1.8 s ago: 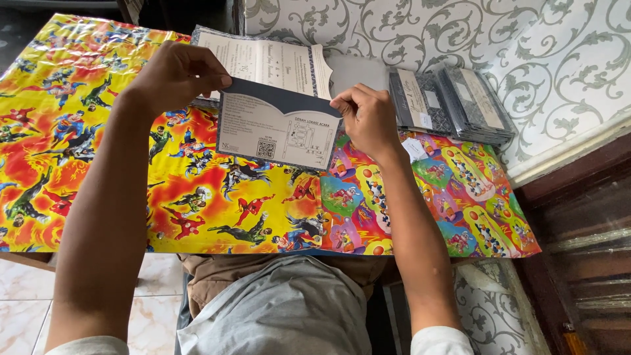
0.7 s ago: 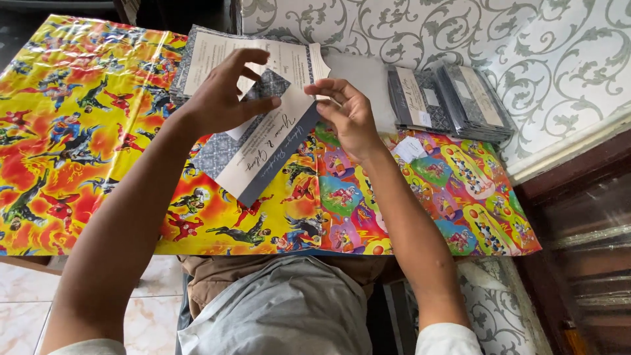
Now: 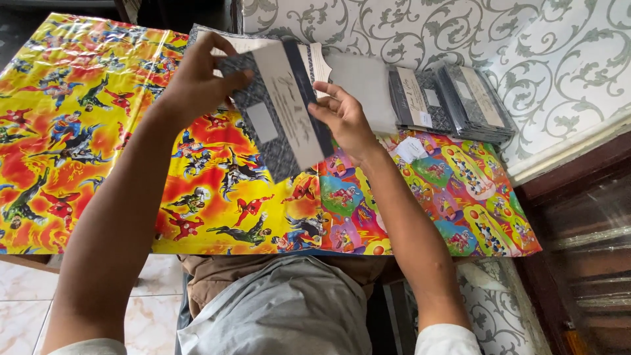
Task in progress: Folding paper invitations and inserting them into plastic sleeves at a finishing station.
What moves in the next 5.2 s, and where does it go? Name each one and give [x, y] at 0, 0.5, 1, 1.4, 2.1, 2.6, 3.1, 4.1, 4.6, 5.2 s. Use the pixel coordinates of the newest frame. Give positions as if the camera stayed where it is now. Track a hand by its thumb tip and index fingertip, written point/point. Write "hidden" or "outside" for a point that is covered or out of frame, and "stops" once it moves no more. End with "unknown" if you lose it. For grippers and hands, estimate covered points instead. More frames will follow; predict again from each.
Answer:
navy and cream folded invitation: [276, 108] [253, 130] [238, 112] [246, 126] [250, 147] stops
clear plastic sleeve: hidden hidden hidden [354, 90] [334, 117] [315, 89] stops
left hand: [250, 76]/[231, 60] [241, 84]/[242, 62] [207, 75]/[197, 55] [218, 85]/[203, 74] [295, 136]/[292, 62] [274, 105]/[272, 75] [233, 53]/[261, 56] [264, 81]/[268, 53] [263, 83]/[262, 53] [258, 67]/[261, 49]
right hand: [311, 107]/[312, 86] [318, 101]/[312, 97] [357, 122]/[353, 109] [370, 94]/[366, 88] [354, 114]/[356, 116] [364, 93]/[359, 84] [365, 90]/[362, 78] [357, 94]/[356, 82] stops

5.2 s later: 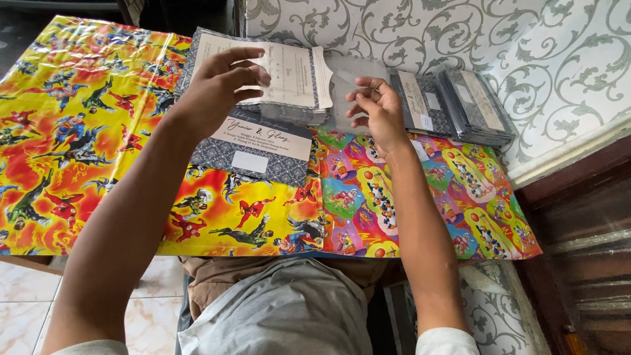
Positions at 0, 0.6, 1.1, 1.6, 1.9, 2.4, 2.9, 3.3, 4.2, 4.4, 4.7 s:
clear plastic sleeve: [320, 91] [319, 90] [320, 79] [324, 80] [322, 80] [321, 82] [322, 78] [325, 79] [324, 83] stops
left hand: [261, 70]/[264, 53] [252, 59]/[252, 63] [260, 78]/[258, 37] [273, 79]/[275, 58] [266, 77]/[264, 59] [255, 78]/[255, 53] [259, 84]/[268, 54] [274, 87]/[273, 62] [263, 89]/[258, 60] [259, 86]/[256, 59] [261, 83]/[257, 59]
right hand: [358, 97]/[357, 84] [357, 98]/[355, 86] [359, 92]/[358, 80] [362, 93]/[362, 78] [361, 94]/[361, 81] [360, 95]/[360, 81] [362, 92]/[358, 76] [366, 91]/[362, 76] stops

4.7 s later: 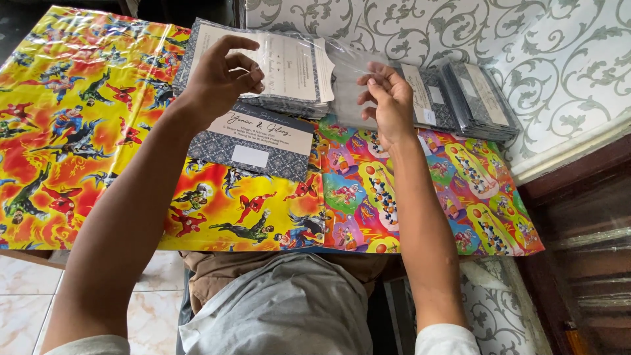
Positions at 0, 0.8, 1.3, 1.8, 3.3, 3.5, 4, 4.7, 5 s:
navy and cream folded invitation: [252, 142] [252, 142] [252, 142] [252, 142] [252, 142] [252, 142] [261, 138] [354, 88] [343, 96]
clear plastic sleeve: [323, 77] [329, 74] [327, 78] [320, 73] [272, 57] [225, 38] [226, 54] [227, 77] [240, 99]
left hand: [262, 76]/[258, 50] [272, 90]/[277, 60] [263, 93]/[273, 68] [260, 64]/[259, 66] [215, 42]/[220, 25] [190, 22]/[182, 22] [187, 3]/[170, 18] [201, 18]/[197, 9] [239, 83]/[239, 63]
right hand: [370, 83]/[368, 67] [374, 82]/[370, 68] [379, 82]/[377, 66] [367, 82]/[365, 74] [352, 89]/[355, 88] [310, 123]/[321, 119] [308, 141]/[321, 124] [404, 79]/[402, 76] [390, 82]/[389, 81]

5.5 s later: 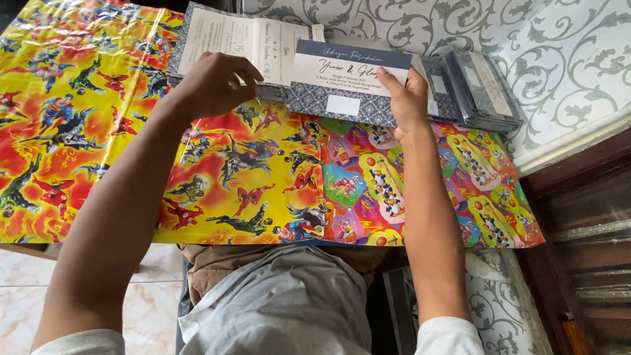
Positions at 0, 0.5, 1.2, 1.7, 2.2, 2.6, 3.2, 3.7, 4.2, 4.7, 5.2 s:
navy and cream folded invitation: [349, 84] [362, 63] [357, 65] [354, 67] [355, 68] [356, 65] [352, 67] [352, 69] [349, 68] [327, 76] [336, 57]
clear plastic sleeve: [237, 108] [242, 119] [242, 123] [237, 118] [237, 122] [241, 128] [242, 126] stops
left hand: [256, 89]/[261, 81] [262, 92]/[269, 88] [261, 96]/[269, 96] [251, 86]/[252, 78] [237, 93]/[255, 87] [269, 98]/[264, 97] [275, 99]/[273, 94] [267, 95]/[267, 91] [268, 91]/[266, 87] [267, 81]/[261, 82] [266, 83]/[263, 82]
right hand: [379, 71]/[381, 64] [397, 61]/[404, 68] [390, 63]/[396, 53] [387, 64]/[391, 57] [388, 63]/[393, 59] [393, 63]/[396, 60] [389, 64]/[391, 59] [387, 66]/[390, 55] [387, 67]/[417, 62] [369, 108]/[367, 57] [370, 71]/[366, 67]

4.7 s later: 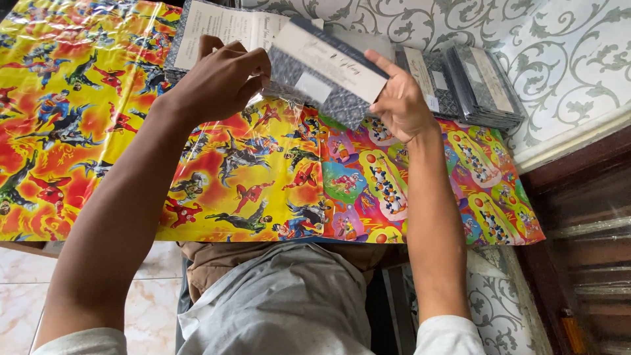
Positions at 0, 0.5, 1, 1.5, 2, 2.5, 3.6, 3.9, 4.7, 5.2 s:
navy and cream folded invitation: [327, 73] [336, 53] [343, 41] [338, 54] [330, 60] [328, 74] [322, 87] [322, 87] stops
clear plastic sleeve: [239, 120] [238, 120] [244, 127] [245, 130] [246, 133] [243, 139] [231, 152] [230, 153] [227, 152] [223, 153]
left hand: [266, 77]/[261, 79] [265, 79]/[263, 79] [272, 88]/[271, 90] [272, 91]/[273, 89] [273, 88]/[274, 88] [276, 94]/[273, 89] [268, 100]/[260, 96] [265, 94]/[255, 95] [261, 90]/[256, 88] [263, 91]/[256, 89]
right hand: [370, 105]/[368, 54] [370, 68]/[366, 63] [380, 56]/[375, 57] [375, 61]/[372, 67] [366, 66]/[367, 78] [365, 77]/[368, 89] [358, 85]/[360, 96] [357, 83]/[367, 99] stops

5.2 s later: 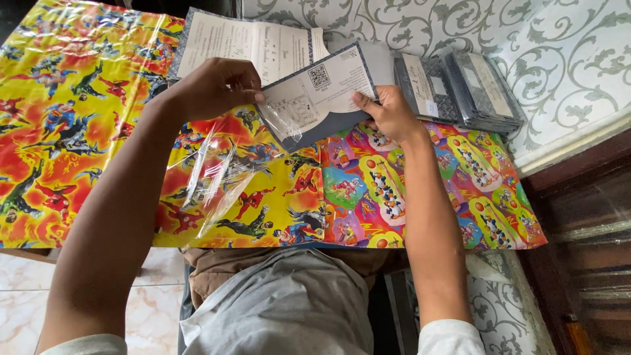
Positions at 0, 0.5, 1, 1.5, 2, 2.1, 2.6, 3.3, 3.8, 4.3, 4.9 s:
navy and cream folded invitation: [317, 96] [309, 100] [309, 99] [313, 97] [301, 103] [300, 103] [278, 118] [268, 118] [265, 105] [242, 100] [281, 70]
clear plastic sleeve: [225, 161] [225, 160] [228, 159] [225, 160] [229, 159] [231, 158] [242, 141] [245, 128] [248, 115] [228, 108] [279, 68]
left hand: [264, 100]/[256, 97] [264, 105]/[258, 98] [263, 97]/[255, 94] [258, 94]/[244, 99] [266, 99]/[244, 98] [267, 98]/[247, 96] [272, 93]/[252, 87] [268, 84]/[250, 76] [263, 71]/[244, 68] [172, 4]/[215, 11] [264, 51]/[253, 58]
right hand: [353, 94]/[369, 108] [346, 97]/[344, 106] [347, 94]/[347, 105] [351, 93]/[353, 104] [340, 96]/[338, 105] [339, 98]/[334, 102] [317, 107]/[309, 99] [306, 115]/[312, 72] [301, 121]/[279, 99] [316, 102]/[309, 90] [324, 85]/[321, 69]

